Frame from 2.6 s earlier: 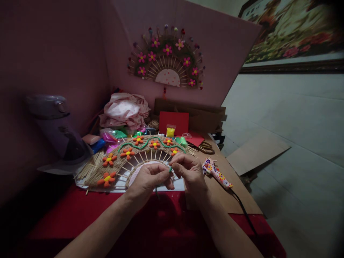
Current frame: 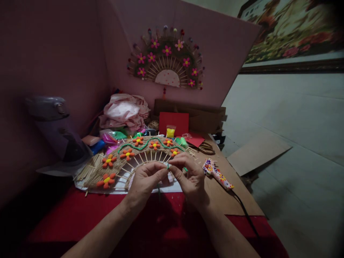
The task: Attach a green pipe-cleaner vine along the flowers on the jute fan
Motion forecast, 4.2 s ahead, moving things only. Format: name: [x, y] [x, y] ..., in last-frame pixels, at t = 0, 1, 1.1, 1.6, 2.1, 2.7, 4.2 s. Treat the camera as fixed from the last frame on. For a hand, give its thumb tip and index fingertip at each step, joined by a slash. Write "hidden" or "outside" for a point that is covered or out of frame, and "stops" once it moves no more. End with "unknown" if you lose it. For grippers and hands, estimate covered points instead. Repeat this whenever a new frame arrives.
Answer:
right hand: [171, 168]/[168, 166] [169, 168]/[169, 170] [170, 168]/[169, 170] [169, 168]/[170, 170] [170, 167]/[170, 170] [170, 166]/[168, 162] [219, 179]/[218, 166]

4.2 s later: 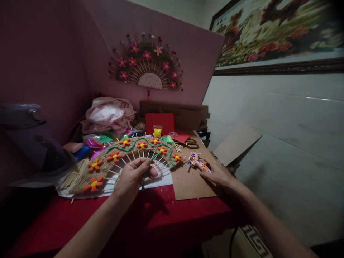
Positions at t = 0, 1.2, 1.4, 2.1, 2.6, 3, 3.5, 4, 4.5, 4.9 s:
green pipe cleaner: [149, 163] [57, 182] [66, 167] [99, 155] [100, 150] [116, 146] [104, 147] [97, 154] [99, 160] [100, 160]
flower-patterned hot glue gun: [200, 163] [120, 165] [124, 166] [158, 164] [166, 157] [176, 154] [157, 156] [145, 148] [141, 146] [140, 147]
jute fan with orange flowers: [132, 159] [132, 159] [131, 159] [149, 154] [150, 152] [159, 147] stops
left hand: [152, 160]/[153, 164] [61, 173]/[64, 170] [70, 166]/[69, 166] [103, 150]/[103, 149] [101, 148]/[102, 146] [118, 141]/[118, 142] [106, 142]/[107, 143] [99, 152]/[100, 154] [100, 158]/[101, 158] [101, 159]/[102, 158]
right hand: [202, 169]/[201, 158] [122, 178]/[127, 177] [124, 183]/[128, 178] [154, 177]/[155, 174] [161, 166]/[164, 167] [169, 162]/[172, 165] [153, 164]/[158, 171] [143, 156]/[151, 164] stops

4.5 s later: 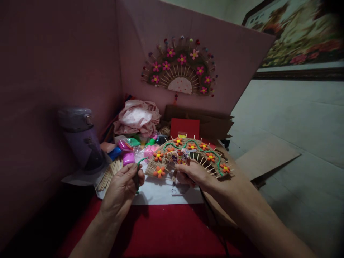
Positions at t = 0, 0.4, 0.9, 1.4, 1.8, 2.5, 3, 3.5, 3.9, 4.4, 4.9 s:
flower-patterned hot glue gun: [178, 158] [178, 158] [178, 160] [177, 162] [175, 162] [171, 162] [169, 161] [170, 160] [170, 159] stops
right hand: [176, 166]/[185, 178] [176, 168]/[186, 179] [175, 168]/[184, 180] [175, 172]/[182, 181] [172, 171]/[179, 179] [169, 172]/[178, 179] [167, 170]/[176, 177] [167, 170]/[175, 174] [165, 169]/[176, 175] [168, 170]/[180, 177] [168, 168]/[177, 174]

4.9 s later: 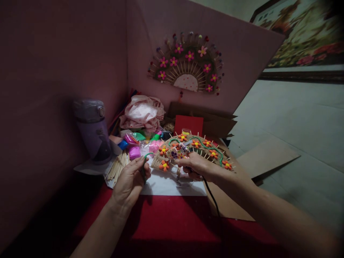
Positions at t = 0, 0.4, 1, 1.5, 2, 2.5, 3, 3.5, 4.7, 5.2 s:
flower-patterned hot glue gun: [179, 152] [177, 152] [173, 152] [171, 152] [174, 152] [178, 152] [171, 154] [169, 155] [169, 161] [170, 164]
right hand: [175, 161]/[183, 167] [173, 162]/[183, 166] [168, 161]/[176, 164] [167, 161]/[176, 165] [170, 161]/[178, 165] [171, 161]/[183, 167] [167, 162]/[177, 166] [165, 164]/[175, 167] [165, 171]/[177, 176] [166, 175]/[176, 179]

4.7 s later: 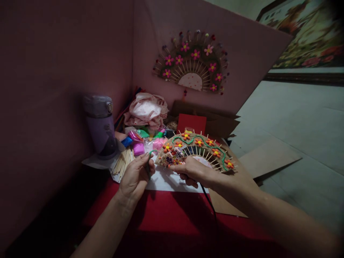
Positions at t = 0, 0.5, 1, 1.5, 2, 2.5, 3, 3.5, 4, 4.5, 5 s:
green pipe cleaner: [149, 156] [149, 157] [149, 157] [147, 157] [146, 155] [168, 162] [195, 171] [195, 165] [187, 160] [184, 154] [179, 157]
flower-patterned hot glue gun: [173, 158] [175, 160] [179, 160] [206, 154] [275, 154] [243, 185] [242, 181] stops
right hand: [170, 167]/[182, 172] [170, 170]/[180, 175] [173, 166]/[178, 174] [200, 157]/[198, 167] [267, 159]/[264, 164] [246, 188]/[244, 179] [221, 169]/[214, 168] [205, 156]/[201, 168] [190, 157]/[190, 161] [189, 144]/[188, 148] [179, 144]/[182, 144]

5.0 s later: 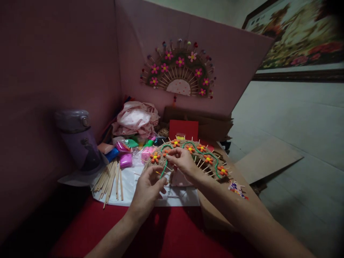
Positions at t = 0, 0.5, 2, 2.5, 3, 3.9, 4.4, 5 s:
left hand: [170, 176]/[164, 170] [167, 172]/[166, 166] [165, 176]/[167, 171] [165, 176]/[168, 170] [165, 176]/[168, 170] [165, 176]/[167, 170] [161, 175]/[162, 169] [160, 174]/[161, 169]
right hand: [164, 155]/[168, 154] [162, 155]/[162, 154] [167, 154]/[163, 154] [165, 155]/[162, 156] [164, 155]/[161, 157] [165, 157]/[161, 156] [170, 160]/[161, 158] [167, 163]/[161, 160]

